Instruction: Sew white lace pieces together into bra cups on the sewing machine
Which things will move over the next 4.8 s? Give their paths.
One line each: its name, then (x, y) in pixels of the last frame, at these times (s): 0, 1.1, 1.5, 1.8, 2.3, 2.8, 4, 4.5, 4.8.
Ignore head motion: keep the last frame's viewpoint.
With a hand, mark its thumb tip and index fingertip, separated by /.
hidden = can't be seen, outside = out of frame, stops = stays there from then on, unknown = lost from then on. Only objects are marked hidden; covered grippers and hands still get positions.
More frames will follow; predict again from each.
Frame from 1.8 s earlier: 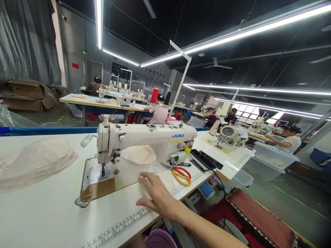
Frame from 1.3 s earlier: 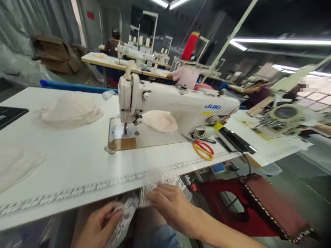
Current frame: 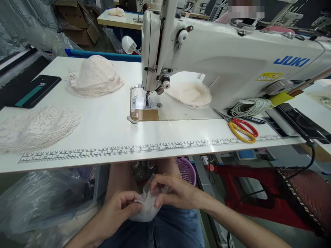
left hand: (148, 202)/(147, 212) (146, 211)/(142, 220) (144, 214)/(141, 221) (142, 210)/(140, 218) (137, 211)/(131, 222) (138, 219)/(140, 217) unknown
right hand: (151, 203)/(153, 195) (150, 210)/(150, 206) (146, 212)/(146, 210) (149, 210)/(147, 208) (153, 206)/(151, 211) (148, 212)/(146, 211) (162, 206)/(156, 200) (159, 192)/(153, 196) (157, 191)/(151, 194)

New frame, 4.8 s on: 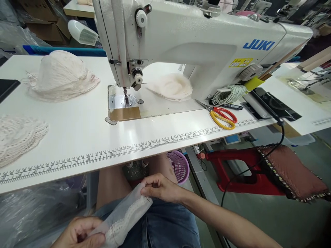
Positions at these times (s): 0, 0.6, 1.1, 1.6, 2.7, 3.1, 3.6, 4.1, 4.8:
white lace bra cup with mesh lining: (124, 218) (123, 223) (130, 219) (132, 220) (130, 222) (131, 222) (132, 219) (129, 220) (132, 218)
right hand: (142, 193)/(139, 196) (141, 215)/(135, 209) (135, 218)/(134, 217) (140, 223)/(137, 219) (139, 226)/(139, 222) (140, 223)/(141, 222) (138, 221)/(140, 220) (136, 223)/(137, 221) (139, 223)/(139, 219)

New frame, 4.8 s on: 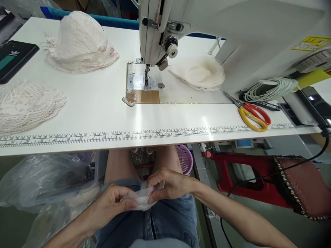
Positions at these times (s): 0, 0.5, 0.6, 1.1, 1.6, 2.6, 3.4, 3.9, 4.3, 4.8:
white lace bra cup with mesh lining: (142, 199) (140, 197) (140, 198) (143, 201) (139, 200) (141, 205) (141, 205) (130, 204) (175, 155) (179, 128)
left hand: (141, 201)/(140, 209) (142, 200)/(142, 207) (141, 201)/(141, 209) (141, 202)/(140, 210) (140, 206)/(137, 209) (139, 211)/(138, 212) (140, 206)/(136, 209) (136, 191)/(121, 204) unknown
right hand: (149, 206)/(148, 202) (148, 205)/(148, 200) (147, 206)/(148, 201) (147, 203)/(144, 201) (148, 201)/(147, 201) (150, 208)/(147, 204) (149, 198)/(147, 200) (153, 182)/(145, 189) (189, 103)/(185, 128) (215, 102)/(192, 128)

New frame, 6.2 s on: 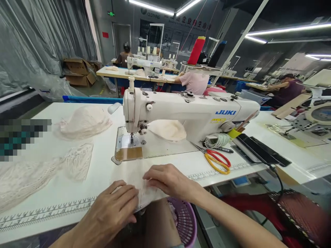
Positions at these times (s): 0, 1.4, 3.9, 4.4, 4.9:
white lace bra cup with mesh lining: (144, 187) (140, 181) (123, 164) (130, 140) (129, 137)
left hand: (138, 206)/(140, 201) (134, 197)/(141, 198) unknown
right hand: (147, 185)/(146, 184) (151, 210)/(146, 210) (133, 165)/(133, 158) (142, 137)/(140, 139) (145, 135)/(143, 139)

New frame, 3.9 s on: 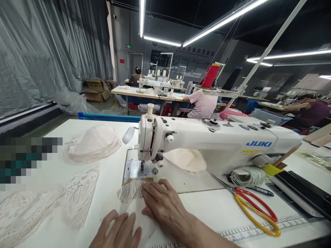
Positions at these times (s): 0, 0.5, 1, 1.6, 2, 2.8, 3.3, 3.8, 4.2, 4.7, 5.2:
white lace bra cup with mesh lining: (129, 205) (139, 169) (139, 164) (141, 171) (142, 171) (138, 167) (134, 161) (130, 175) (119, 247) hidden hidden
right hand: (142, 209)/(143, 197) (153, 165)/(151, 167) (156, 163)/(154, 168) (152, 185)/(152, 180) (154, 182)/(157, 180) (155, 178)/(158, 179) (156, 172)/(157, 171) (153, 181)/(152, 180) outside/(126, 216) outside unknown

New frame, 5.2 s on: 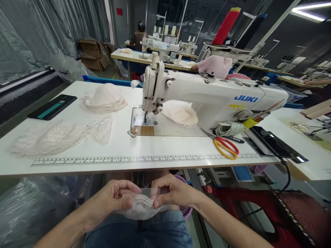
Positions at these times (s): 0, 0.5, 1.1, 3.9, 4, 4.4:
white lace bra cup with mesh lining: (141, 205) (134, 201) (145, 201) hidden (155, 228) hidden
white lace bra cup with mesh lining: (100, 130) (100, 130) (100, 130) (139, 188) (142, 206) (143, 212)
left hand: (136, 199)/(140, 193) (135, 190)/(137, 189) (140, 215)/(148, 198) (131, 166)/(129, 173) (141, 183)/(139, 188) (145, 199)/(150, 196)

